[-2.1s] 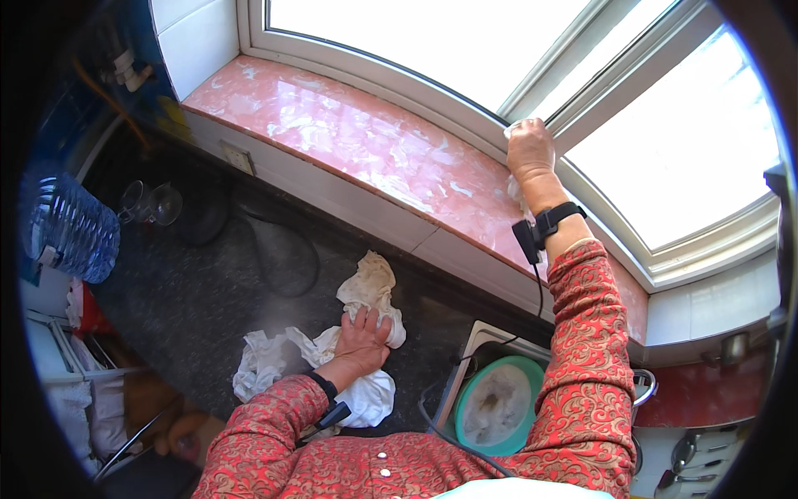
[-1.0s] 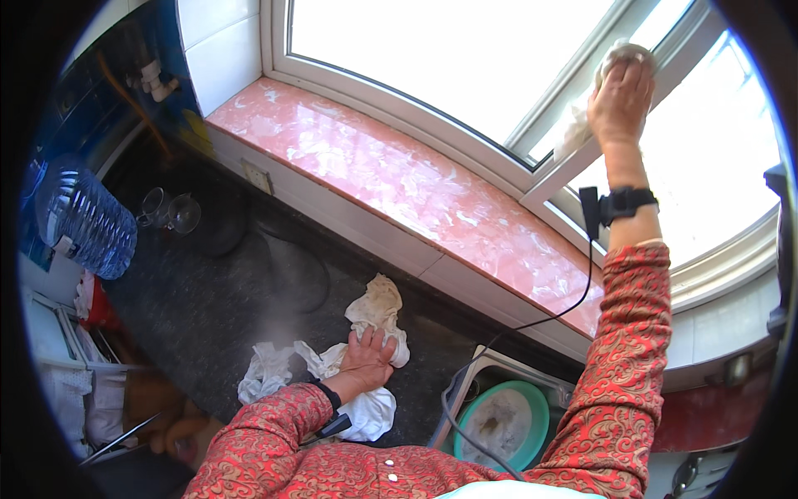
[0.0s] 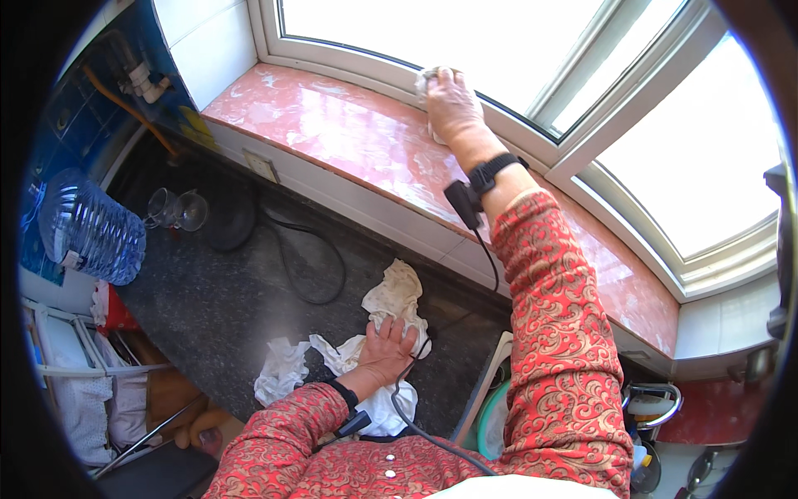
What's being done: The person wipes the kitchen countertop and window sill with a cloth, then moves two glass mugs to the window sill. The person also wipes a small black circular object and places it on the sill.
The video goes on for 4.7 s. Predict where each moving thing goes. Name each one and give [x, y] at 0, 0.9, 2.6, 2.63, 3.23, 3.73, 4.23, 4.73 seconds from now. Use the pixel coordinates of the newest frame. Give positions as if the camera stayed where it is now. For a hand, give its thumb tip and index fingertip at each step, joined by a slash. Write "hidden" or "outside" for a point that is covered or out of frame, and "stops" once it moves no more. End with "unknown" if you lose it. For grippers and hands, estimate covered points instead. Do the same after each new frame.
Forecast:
white wiping cloth: [431, 85] [425, 107] [594, 239] [602, 247] [566, 180] [591, 223] [658, 288] [662, 290]
left hand: [410, 357]/[414, 329] [409, 360]/[415, 329] [397, 351]/[403, 324] [397, 351]/[403, 324] [395, 352]/[401, 323] [387, 350]/[397, 322] [374, 350]/[390, 323] [376, 350]/[392, 323]
right hand: [435, 97]/[430, 78] [434, 117]/[436, 110] [609, 251]/[616, 246] [615, 254]/[622, 250] [564, 186]/[569, 181] [608, 223]/[611, 214] [666, 290]/[671, 283] [656, 283]/[667, 289]

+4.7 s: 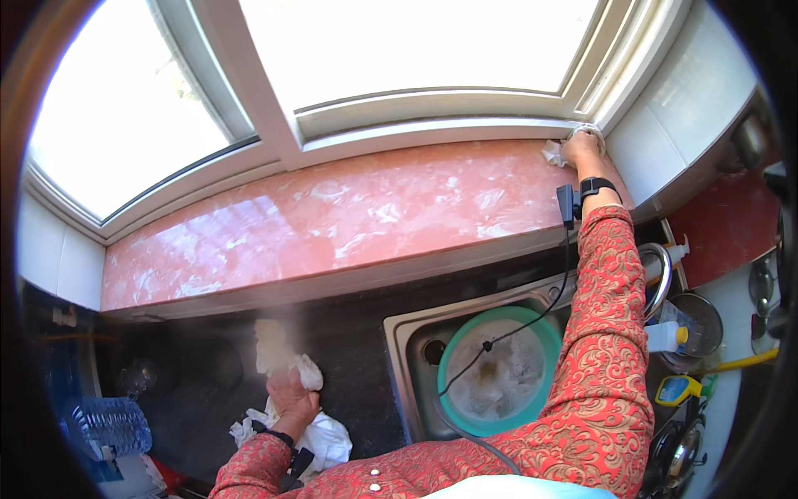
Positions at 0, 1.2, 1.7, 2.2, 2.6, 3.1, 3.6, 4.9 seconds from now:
white wiping cloth: [571, 142] [262, 223] [458, 167] [349, 192] [186, 238] [112, 289] [410, 168] [120, 246]
stained cream cloth: [282, 351] [295, 341] [299, 338] [267, 357] [197, 374] [200, 382] [199, 375] [203, 375]
left hand: [310, 393]/[297, 368] [334, 380]/[317, 354] [340, 377]/[325, 352] [277, 391]/[270, 376] [199, 400]/[185, 387] [205, 400]/[193, 388] [201, 401]/[189, 388] [212, 402]/[196, 386]
right hand: [557, 141]/[578, 136] [277, 214]/[260, 178] [439, 184]/[445, 170] [327, 215]/[347, 186] [180, 265]/[186, 242] [118, 304]/[113, 293] [382, 164]/[420, 147] [119, 263]/[118, 241]

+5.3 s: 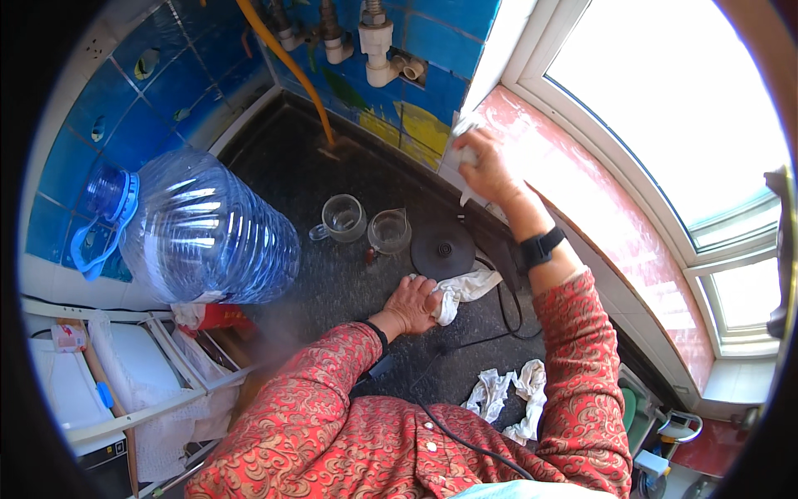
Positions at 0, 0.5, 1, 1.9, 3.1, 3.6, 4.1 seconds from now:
white wiping cloth: [466, 141] [564, 191] [519, 95] [533, 29] outside [539, 64] [539, 63]
right hand: [465, 166]/[458, 149] [563, 200]/[570, 170] [515, 107]/[516, 84] [530, 41]/[526, 28] outside [528, 87]/[526, 84] [542, 66]/[536, 54]

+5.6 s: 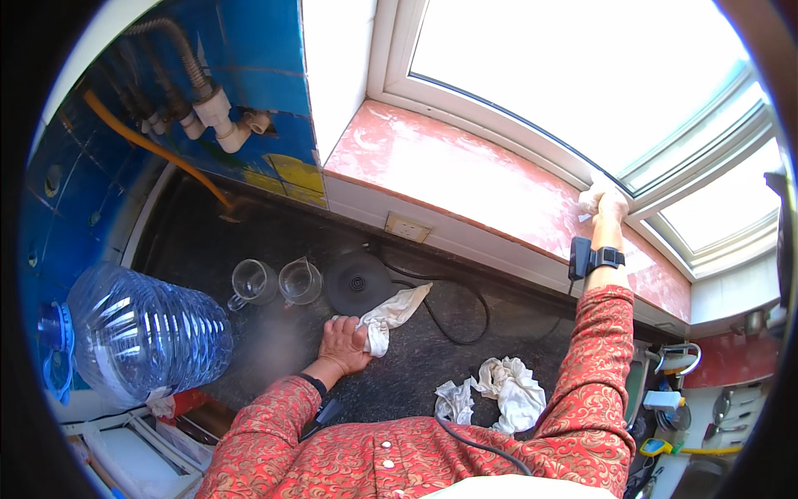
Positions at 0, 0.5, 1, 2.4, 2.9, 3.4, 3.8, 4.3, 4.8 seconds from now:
white wiping cloth: [595, 196] [404, 96] [495, 126] outside [347, 69] hidden outside hidden hidden
left hand: [371, 348]/[367, 327] [372, 354]/[370, 330] [368, 348]/[364, 328] [374, 349]/[369, 323] [373, 347]/[368, 324] [377, 339]/[369, 322] [378, 338]/[372, 324] [382, 330]/[379, 320] [383, 332]/[378, 325]
right hand: [599, 180]/[594, 184] [402, 106]/[412, 99] [489, 139]/[489, 131] outside [343, 68]/[364, 49] unknown

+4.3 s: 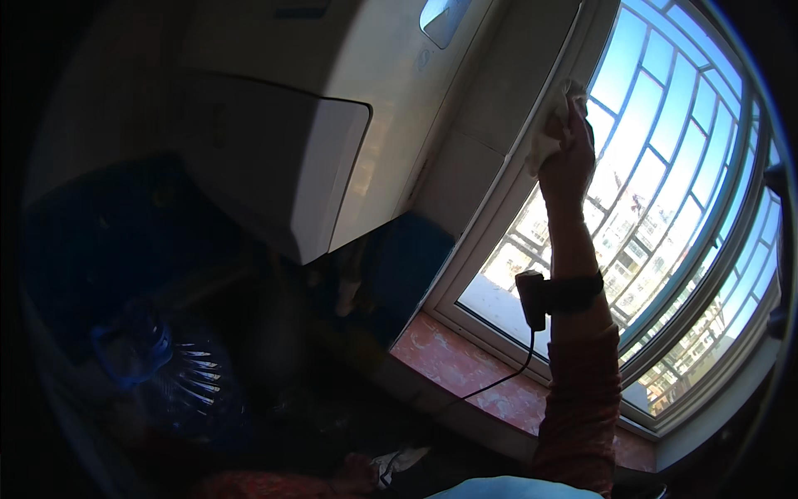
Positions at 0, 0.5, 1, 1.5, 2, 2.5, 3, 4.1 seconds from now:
white wiping cloth: [556, 122] [518, 77] [492, 145] [512, 94] [506, 121] outside [496, 138] [495, 136]
right hand: [546, 126]/[556, 105] [504, 111]/[489, 78] [492, 176]/[469, 158] [494, 129]/[474, 91] [498, 146]/[481, 134] [539, 9]/outside [476, 167]/[457, 138] [470, 160]/[462, 137]

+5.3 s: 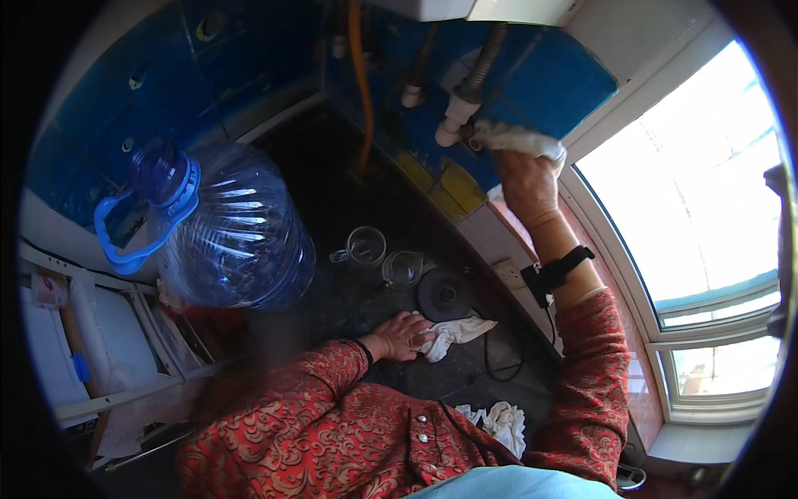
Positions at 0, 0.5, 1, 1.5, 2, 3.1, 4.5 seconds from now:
white wiping cloth: [521, 140] [559, 82] [514, 159] [463, 168] [419, 109] [411, 164] [474, 244]
right hand: [506, 164]/[493, 137] [538, 104]/[520, 72] [498, 185]/[487, 158] [453, 188]/[441, 169] [410, 122]/[399, 104] [412, 185]/[405, 176] [461, 259]/[461, 248]

